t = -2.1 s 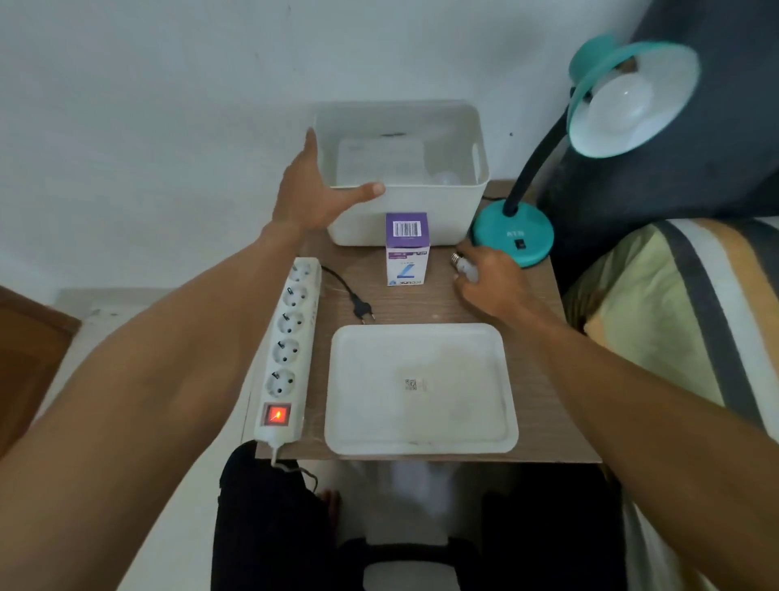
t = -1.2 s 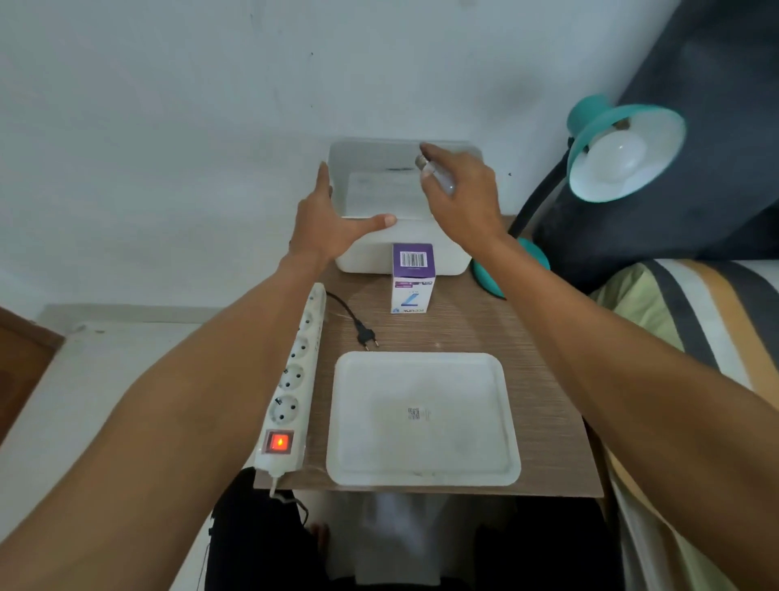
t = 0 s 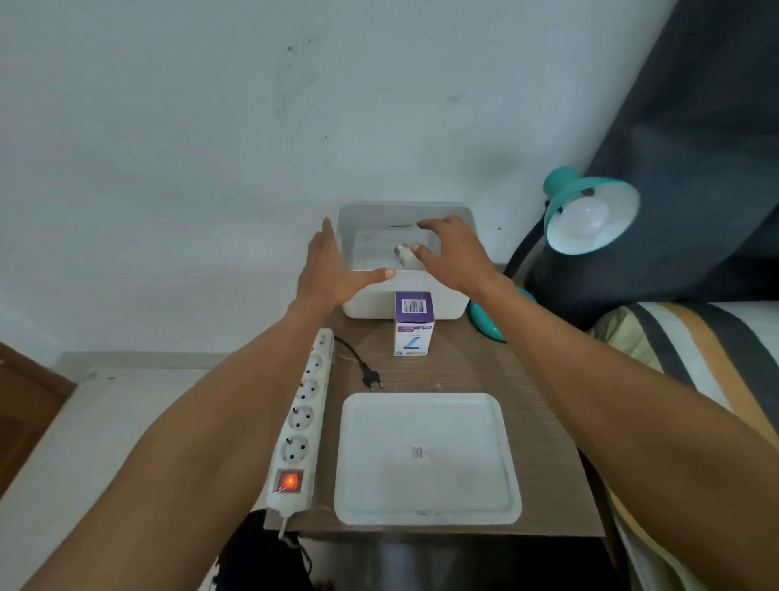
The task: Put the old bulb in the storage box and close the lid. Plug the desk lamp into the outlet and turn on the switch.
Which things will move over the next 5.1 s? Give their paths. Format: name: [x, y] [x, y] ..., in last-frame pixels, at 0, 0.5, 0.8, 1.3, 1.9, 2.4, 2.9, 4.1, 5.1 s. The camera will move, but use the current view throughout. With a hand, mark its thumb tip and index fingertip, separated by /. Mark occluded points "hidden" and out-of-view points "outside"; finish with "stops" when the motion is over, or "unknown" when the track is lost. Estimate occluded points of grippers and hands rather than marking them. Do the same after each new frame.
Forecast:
white rectangular box lid: [426, 456] [426, 456] [426, 456] [428, 456] [425, 389] [416, 254] [407, 234] stops
black lamp plug: [370, 378] [370, 378] [370, 378] [370, 378] [370, 378] [370, 378] [370, 378] [370, 378] [310, 352]
left hand: [399, 268]/[332, 220] [401, 401]/[348, 356] [406, 452]/[356, 401] [407, 464]/[356, 414] [402, 407]/[342, 357] [398, 265]/[353, 248] [386, 239]/[355, 232] [332, 369]/[309, 346] [333, 424]/[296, 361]
right hand: [414, 244]/[422, 223] [453, 367]/[458, 343] [462, 449]/[473, 415] [467, 460]/[491, 426] [466, 397]/[499, 359] [452, 257]/[484, 229] [440, 231]/[468, 211] [341, 326]/[347, 320] [304, 343]/[307, 336]

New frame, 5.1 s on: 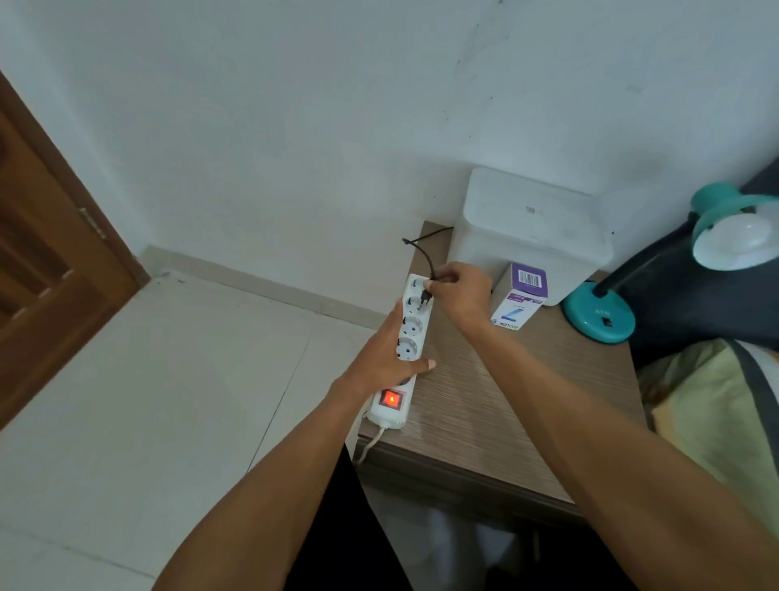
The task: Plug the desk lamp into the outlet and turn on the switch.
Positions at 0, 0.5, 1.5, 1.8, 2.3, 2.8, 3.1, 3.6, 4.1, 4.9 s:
black lamp plug: [427, 294] [416, 303] stops
left hand: [434, 363]/[410, 298] [434, 361]/[407, 300] [434, 362]/[402, 298] [474, 364]/[466, 315] [592, 370]/[582, 336] [596, 335]/[588, 309] stops
right hand: [426, 283]/[431, 277] [417, 301]/[423, 298] [428, 300]/[438, 291] [499, 345]/[504, 334] [611, 376]/[625, 362] [604, 345]/[617, 320] [604, 347]/[608, 327] [602, 344]/[611, 324] [599, 343]/[612, 323] [595, 343]/[610, 323]

